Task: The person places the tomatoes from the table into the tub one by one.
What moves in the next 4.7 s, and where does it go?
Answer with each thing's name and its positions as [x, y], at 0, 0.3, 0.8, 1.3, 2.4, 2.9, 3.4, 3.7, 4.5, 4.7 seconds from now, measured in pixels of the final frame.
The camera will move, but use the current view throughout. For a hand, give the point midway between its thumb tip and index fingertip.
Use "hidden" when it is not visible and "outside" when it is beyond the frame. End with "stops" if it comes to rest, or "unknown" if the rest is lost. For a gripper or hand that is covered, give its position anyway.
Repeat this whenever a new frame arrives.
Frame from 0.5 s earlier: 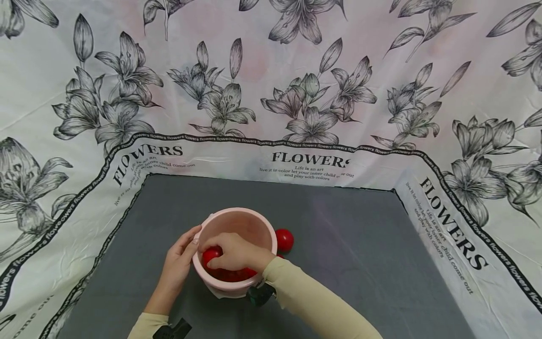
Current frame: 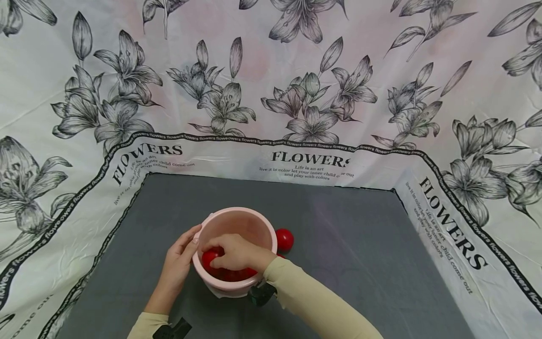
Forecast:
right hand: [211, 258] [213, 256] [217, 251] [241, 229] [315, 226] [304, 243] [284, 261] [279, 263] [272, 264] [272, 264]

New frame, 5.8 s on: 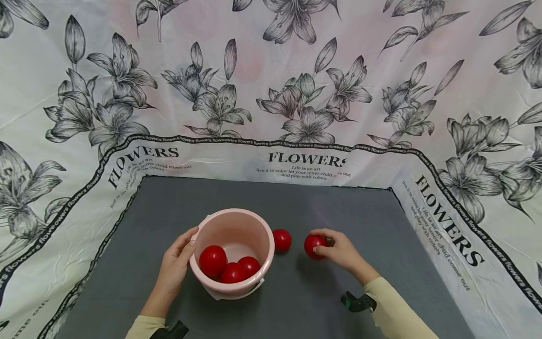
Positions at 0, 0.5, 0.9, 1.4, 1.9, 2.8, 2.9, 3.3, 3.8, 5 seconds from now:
red tomato: [316, 246] [322, 223] [299, 209] [262, 218] [236, 244] stops
right hand: [315, 241] [321, 217] [299, 203] [262, 214] [233, 245] [232, 252] [231, 251] [231, 252] [229, 253] [292, 204]

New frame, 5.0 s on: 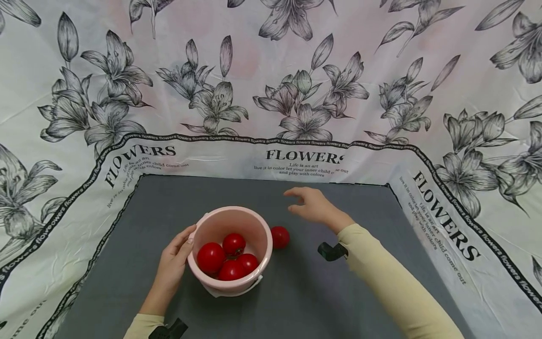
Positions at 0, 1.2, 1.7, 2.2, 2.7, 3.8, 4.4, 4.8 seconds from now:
red tomato: [279, 237] [279, 237] [279, 237] [278, 237] [277, 236] [293, 220] [280, 199] [246, 214]
right hand: [290, 201] [295, 229] [285, 234] [278, 236] [274, 234] [293, 216] [280, 198] [247, 214]

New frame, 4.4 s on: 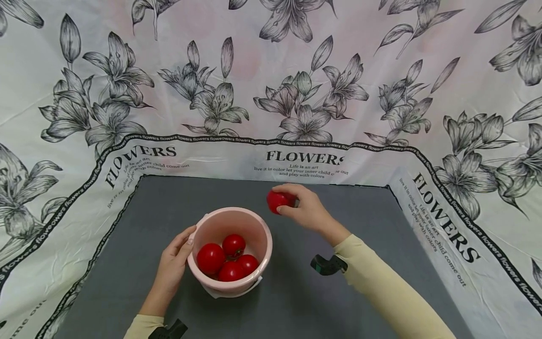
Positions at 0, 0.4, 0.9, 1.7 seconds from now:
red tomato: [279, 201] [247, 215] [234, 242] [235, 251]
right hand: [279, 199] [247, 214] [233, 242] [233, 252]

